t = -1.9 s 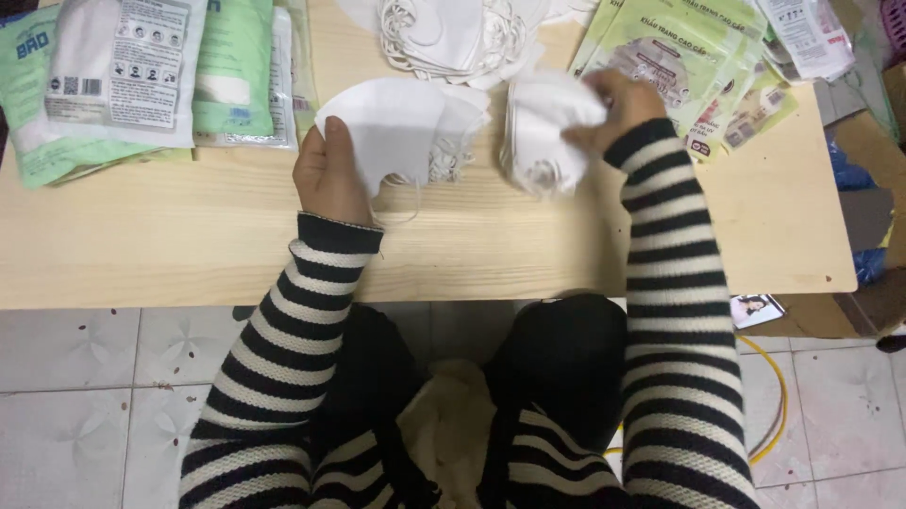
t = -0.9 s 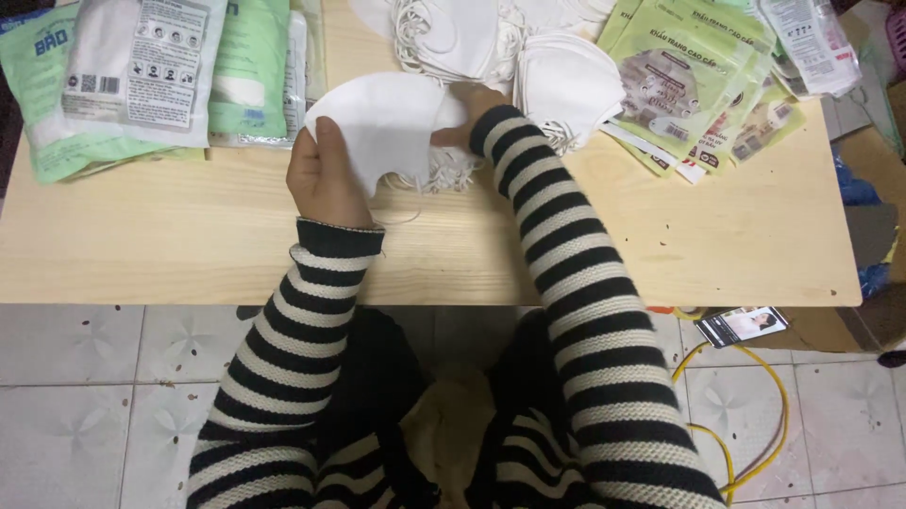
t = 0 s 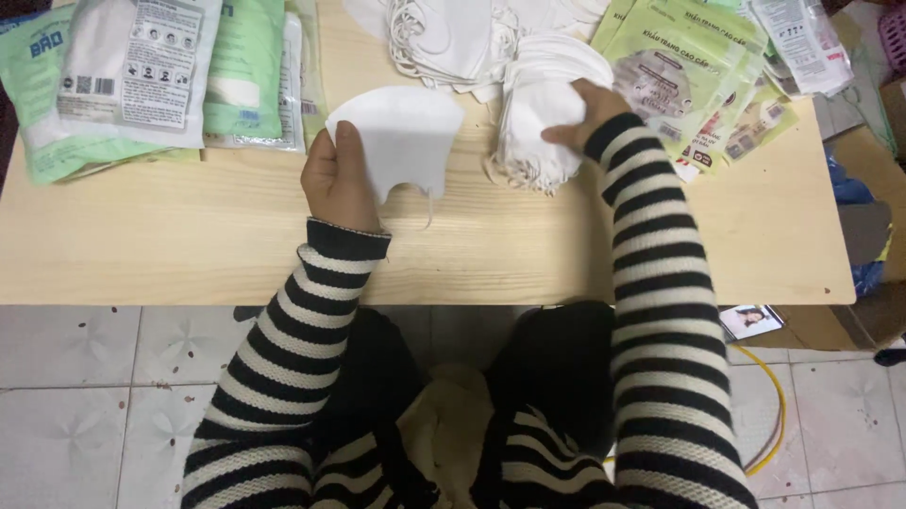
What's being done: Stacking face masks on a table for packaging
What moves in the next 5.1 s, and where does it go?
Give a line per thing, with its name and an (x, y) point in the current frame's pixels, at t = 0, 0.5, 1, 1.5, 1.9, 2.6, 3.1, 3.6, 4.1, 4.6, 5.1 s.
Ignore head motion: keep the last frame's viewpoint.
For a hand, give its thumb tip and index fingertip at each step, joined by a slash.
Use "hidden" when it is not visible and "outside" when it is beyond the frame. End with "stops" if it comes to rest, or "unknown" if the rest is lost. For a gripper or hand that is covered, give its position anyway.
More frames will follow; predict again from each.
small stack of white face masks: (399, 137) (407, 145) (423, 160) (442, 176) (446, 185) (441, 173) (450, 181) (458, 184) (446, 179) (440, 176) (452, 192)
thick bundle of white face masks: (541, 133) (534, 146) (537, 141) (539, 110) stops
white folded face mask: hidden hidden hidden (533, 154) (530, 149) (531, 143) (477, 189) (466, 182) (453, 176) (444, 173) hidden
white folded face mask: hidden hidden hidden hidden hidden hidden hidden hidden (526, 149) (527, 150) (479, 201)
left hand: (343, 126)/(368, 127) (356, 127)/(374, 141) (378, 137)/(396, 146) (405, 150)/(412, 176) (417, 158)/(432, 160) (426, 145)/(431, 135) (429, 141)/(443, 131) (435, 152)/(442, 138) (420, 147)/(426, 133) (417, 147)/(423, 136) (435, 153)/(446, 145)
right hand: (543, 141)/(571, 88) (521, 186)/(550, 92) (524, 167)/(558, 80) (543, 157)/(555, 123) (544, 152)/(553, 123) (568, 106)/(570, 102) (495, 156)/(494, 154) (512, 144)/(514, 143) (533, 159)/(550, 115) (539, 139)/(551, 123) (474, 185)/(484, 183)

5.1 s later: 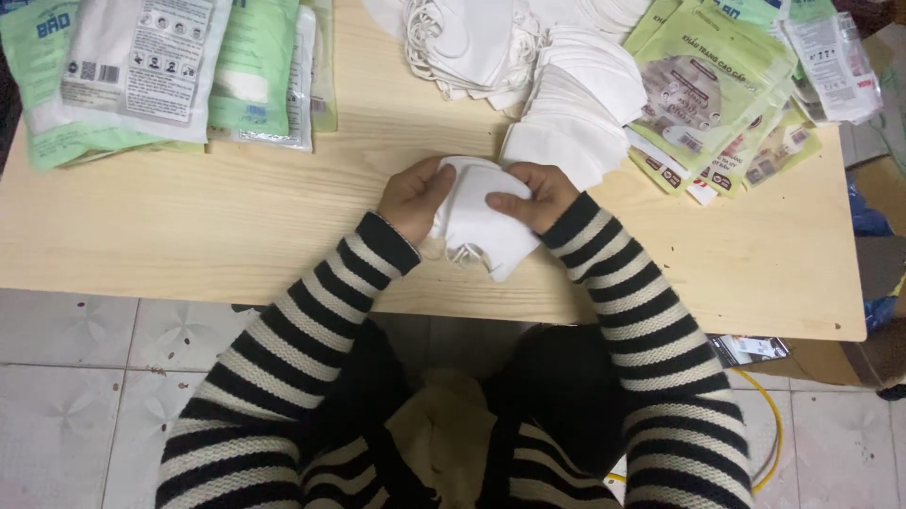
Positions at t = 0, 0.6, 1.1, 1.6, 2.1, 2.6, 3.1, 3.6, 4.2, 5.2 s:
white folded face mask: (491, 216) (483, 217) (476, 208) (470, 204) hidden hidden hidden hidden hidden hidden
white folded face mask: hidden hidden (542, 162) (544, 157) (496, 203) (480, 207) (477, 205) (465, 196) hidden hidden
white folded face mask: hidden hidden hidden hidden hidden hidden (540, 168) (556, 153) (486, 207) (470, 204)
left hand: (449, 165)/(461, 156) (465, 178)/(472, 169) (453, 170)/(461, 165) (444, 164)/(449, 155) (444, 162)/(453, 152) (452, 169)/(460, 156) (450, 168)/(459, 157) (440, 160)/(444, 151) (443, 158)/(457, 163) (444, 179)/(463, 167)
right hand: (487, 200)/(498, 197) (479, 194)/(489, 191) (554, 172)/(571, 136) (561, 149)/(578, 139) (501, 188)/(510, 180) (499, 182)/(507, 176) (555, 172)/(570, 149) (587, 130)/(602, 129) (494, 182)/(507, 177) (567, 144)/(582, 138)

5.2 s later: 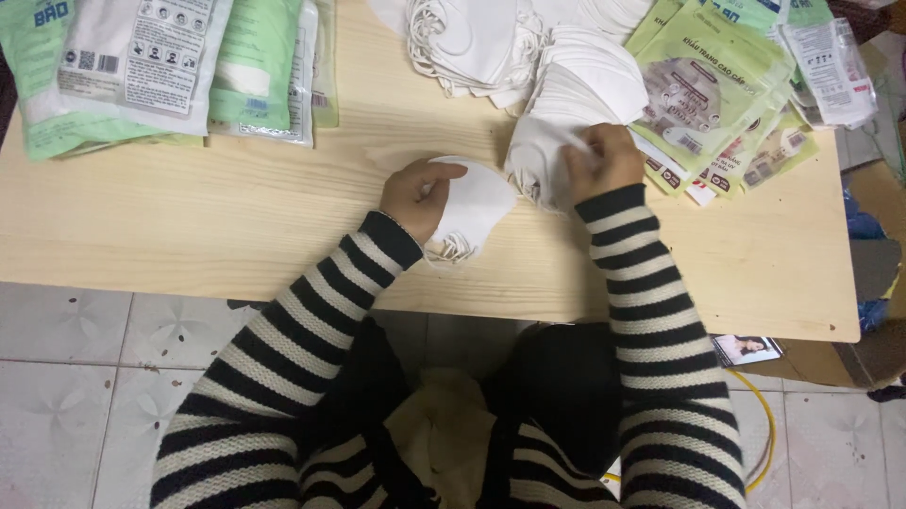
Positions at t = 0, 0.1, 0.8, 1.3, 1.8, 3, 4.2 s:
white folded face mask: (546, 156) (559, 138) (486, 206) (486, 206) (486, 205) (485, 205) hidden
white folded face mask: hidden hidden hidden (562, 156) (562, 156) (562, 157) (492, 209)
left hand: (446, 179)/(465, 166) (451, 176)/(463, 163) (459, 170)/(463, 168) (458, 171)/(462, 171) (459, 167)/(462, 169) (455, 171)/(456, 174) (464, 166)/(469, 171)
right hand: (569, 145)/(583, 140) (581, 133)/(596, 129) (518, 169)/(529, 160) (594, 160)/(605, 129) (605, 148)/(618, 144) (591, 156)/(598, 146) (505, 196)/(512, 168)

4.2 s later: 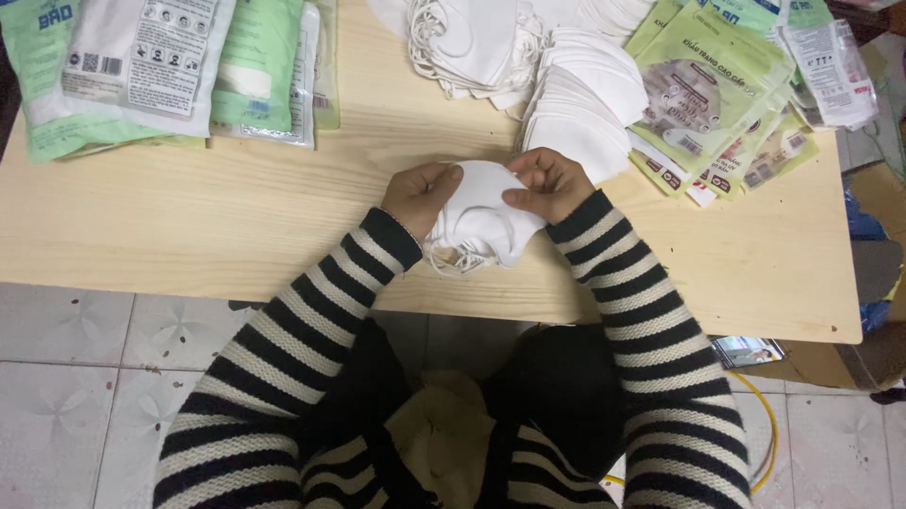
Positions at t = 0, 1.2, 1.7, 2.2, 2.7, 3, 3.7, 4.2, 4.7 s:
white folded face mask: hidden (553, 163) (553, 163) (553, 163) (555, 165) (569, 146) (503, 222) stops
left hand: (463, 168)/(468, 173) (458, 171)/(460, 174) (456, 173)/(458, 176) (457, 171)/(460, 175) (456, 171)/(459, 176) (452, 166)/(455, 174) (462, 166)/(470, 184) (464, 172)/(465, 200) (462, 161)/(470, 185)
right hand: (504, 198)/(510, 169) (590, 160)/(592, 150) (577, 162)/(589, 140) (584, 150)/(589, 146) (580, 152)/(589, 143) (609, 127)/(619, 121) (510, 190)/(519, 174) stops

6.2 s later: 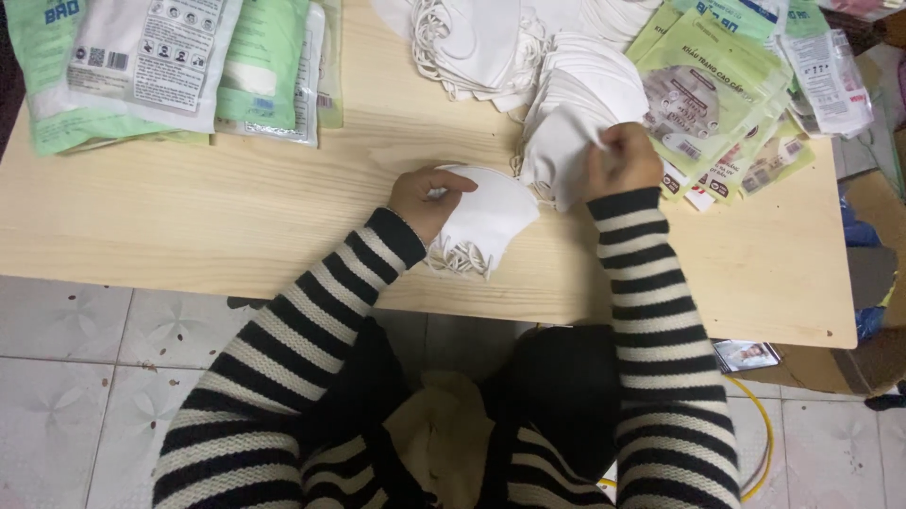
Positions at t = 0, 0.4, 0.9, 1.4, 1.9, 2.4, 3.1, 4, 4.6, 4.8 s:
white folded face mask: (562, 151) (525, 194) (494, 209) (482, 207) hidden hidden hidden hidden hidden hidden
white folded face mask: hidden hidden hidden (558, 162) (520, 200) (497, 211) (496, 201) hidden hidden hidden
white folded face mask: hidden hidden hidden hidden hidden hidden (563, 160) (510, 206) (497, 202) (497, 202)
left hand: (458, 191)/(475, 183) (461, 160)/(470, 166) (464, 170)/(463, 174) (461, 170)/(456, 168) (460, 168)/(459, 165) (472, 171)/(477, 172) (463, 168)/(466, 165) stops
right hand: (599, 149)/(604, 143) (538, 181)/(556, 149) (563, 157)/(576, 142) (584, 150)/(595, 146) (535, 172)/(548, 161) (513, 183)/(523, 174) (583, 159)/(599, 137) (521, 176)/(532, 169) (560, 149)/(569, 140) (579, 158)/(598, 127)

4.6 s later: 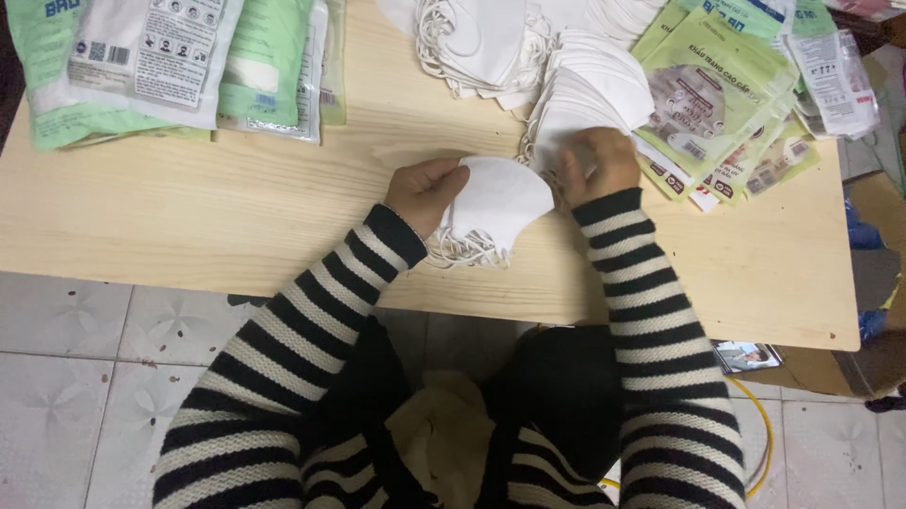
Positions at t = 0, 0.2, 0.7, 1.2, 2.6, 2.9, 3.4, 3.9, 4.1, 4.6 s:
white folded face mask: hidden (565, 147) (562, 155) (560, 178) (501, 207) (500, 205) (486, 203) hidden hidden hidden
white folded face mask: hidden hidden hidden hidden (562, 145) (562, 149) (560, 181) (505, 205) (499, 207) (494, 208)
right hand: (562, 148)/(572, 140) (581, 157)/(601, 127) (580, 152)/(594, 142) (582, 145)/(598, 133) (585, 151)/(599, 113) (578, 151)/(595, 133) (576, 161)/(588, 133) (514, 179)/(521, 170) (507, 180)/(516, 171) (514, 168)/(521, 162)

